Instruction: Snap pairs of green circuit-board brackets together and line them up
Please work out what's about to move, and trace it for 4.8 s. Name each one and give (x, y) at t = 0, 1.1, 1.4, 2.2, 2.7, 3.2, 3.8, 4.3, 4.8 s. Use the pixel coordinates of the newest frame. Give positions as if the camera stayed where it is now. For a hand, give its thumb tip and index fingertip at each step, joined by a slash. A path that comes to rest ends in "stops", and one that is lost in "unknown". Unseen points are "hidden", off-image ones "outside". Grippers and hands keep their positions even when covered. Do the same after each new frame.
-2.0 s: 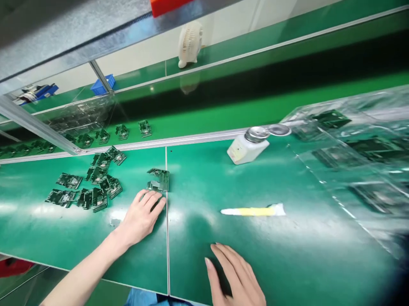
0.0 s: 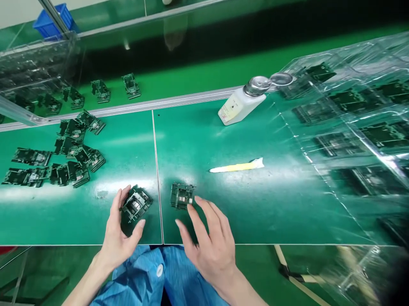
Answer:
green circuit-board bracket: (135, 207) (150, 209) (151, 209) (151, 205) (151, 205) (143, 214) (148, 218) (160, 230) (170, 238)
green circuit-board bracket: (182, 196) (176, 208) (176, 210) (177, 248) (186, 217) (165, 219) (168, 228) (182, 230) (187, 236)
left hand: (139, 216)/(120, 188) (143, 202)/(145, 198) (143, 201)/(146, 198) (175, 232)/(183, 227) (134, 223)/(130, 185) (146, 226)/(142, 193) (151, 235)/(145, 198) (159, 246)/(154, 206) (163, 255)/(162, 212)
right hand: (185, 213)/(188, 201) (169, 217)/(177, 191) (171, 220)/(178, 193) (179, 253)/(178, 221) (187, 230)/(185, 198) (171, 227)/(164, 196) (178, 238)/(168, 211) (177, 250)/(177, 205) (183, 259)/(181, 210)

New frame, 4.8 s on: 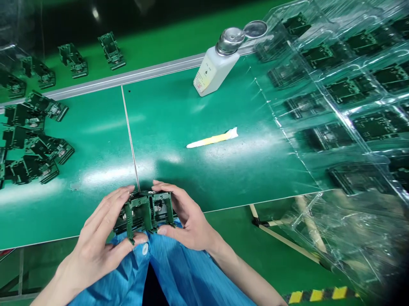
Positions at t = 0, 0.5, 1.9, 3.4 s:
green circuit-board bracket: (136, 215) (131, 212) (93, 197) (106, 186)
green circuit-board bracket: (162, 209) (158, 210) (174, 197) (173, 170)
left hand: (141, 231)/(130, 191) (132, 228)/(125, 192) (101, 203)/(97, 198) (81, 188)/(97, 184)
right hand: (157, 231)/(156, 187) (154, 227)/(153, 188) (174, 213)/(171, 189) (192, 165)/(180, 167)

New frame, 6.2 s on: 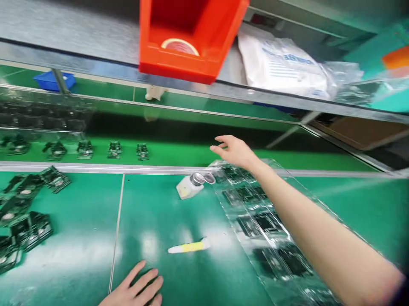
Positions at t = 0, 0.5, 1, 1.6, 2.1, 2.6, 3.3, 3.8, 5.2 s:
green circuit-board bracket: (142, 151) (117, 144) (73, 166) (109, 287) (115, 300) (115, 300) outside outside outside
green circuit-board bracket: (114, 150) (114, 150) (97, 166) (81, 288) (74, 302) outside outside stops
right hand: (209, 146)/(210, 138) (121, 151)/(124, 141) (102, 174)/(108, 154) outside/(106, 251) outside/(122, 275) outside/(126, 270) outside outside outside

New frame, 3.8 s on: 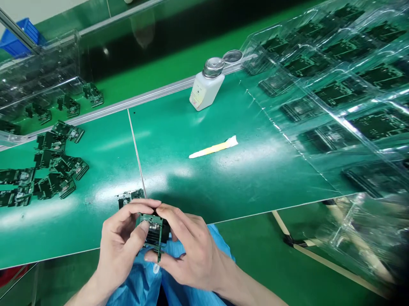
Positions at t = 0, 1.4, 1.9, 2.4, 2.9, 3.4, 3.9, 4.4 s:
green circuit-board bracket: (153, 232) (161, 211) (152, 202) (142, 220) (147, 219) (161, 213) (158, 216) (156, 215)
green circuit-board bracket: (130, 200) (130, 200) (133, 203) (123, 216) (128, 216) (133, 217) (132, 220) (129, 218)
left hand: (148, 216)/(153, 210) (128, 223)/(115, 204) (137, 213)/(129, 188) (129, 231)/(123, 196) (135, 233)/(125, 198) (140, 231)/(124, 203) (135, 232)/(119, 205) (135, 233)/(118, 202)
right hand: (145, 260)/(153, 205) (162, 221)/(161, 198) (154, 210)/(150, 184) (144, 227)/(138, 209) (153, 224)/(147, 201) (155, 225)/(157, 187) (153, 229)/(155, 190) (155, 228)/(158, 190)

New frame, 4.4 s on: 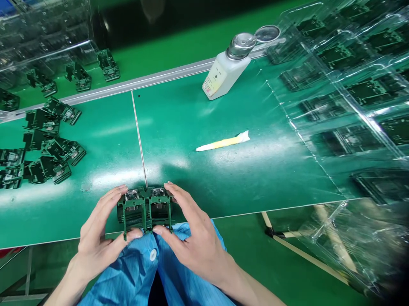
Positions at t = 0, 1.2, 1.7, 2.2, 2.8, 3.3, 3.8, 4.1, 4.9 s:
green circuit-board bracket: (160, 209) (154, 202) (161, 195) stops
yellow and white cleaning stick: (223, 143) (223, 143) (220, 153) (200, 233) (153, 219) (151, 219) (149, 218) (156, 218) (190, 159)
left hand: (137, 225)/(121, 194) (135, 213)/(125, 187) (137, 215)/(127, 187) (140, 226)/(128, 193) (141, 225)/(129, 192) (139, 223)/(128, 192) (139, 224)/(129, 194) stops
right hand: (159, 222)/(165, 183) (151, 218)/(158, 181) (225, 152)/(220, 148) (203, 234)/(196, 228) (162, 223)/(149, 218) (153, 219)/(142, 217) (151, 216)/(139, 218) (157, 220)/(147, 216) (204, 207)/(196, 205)

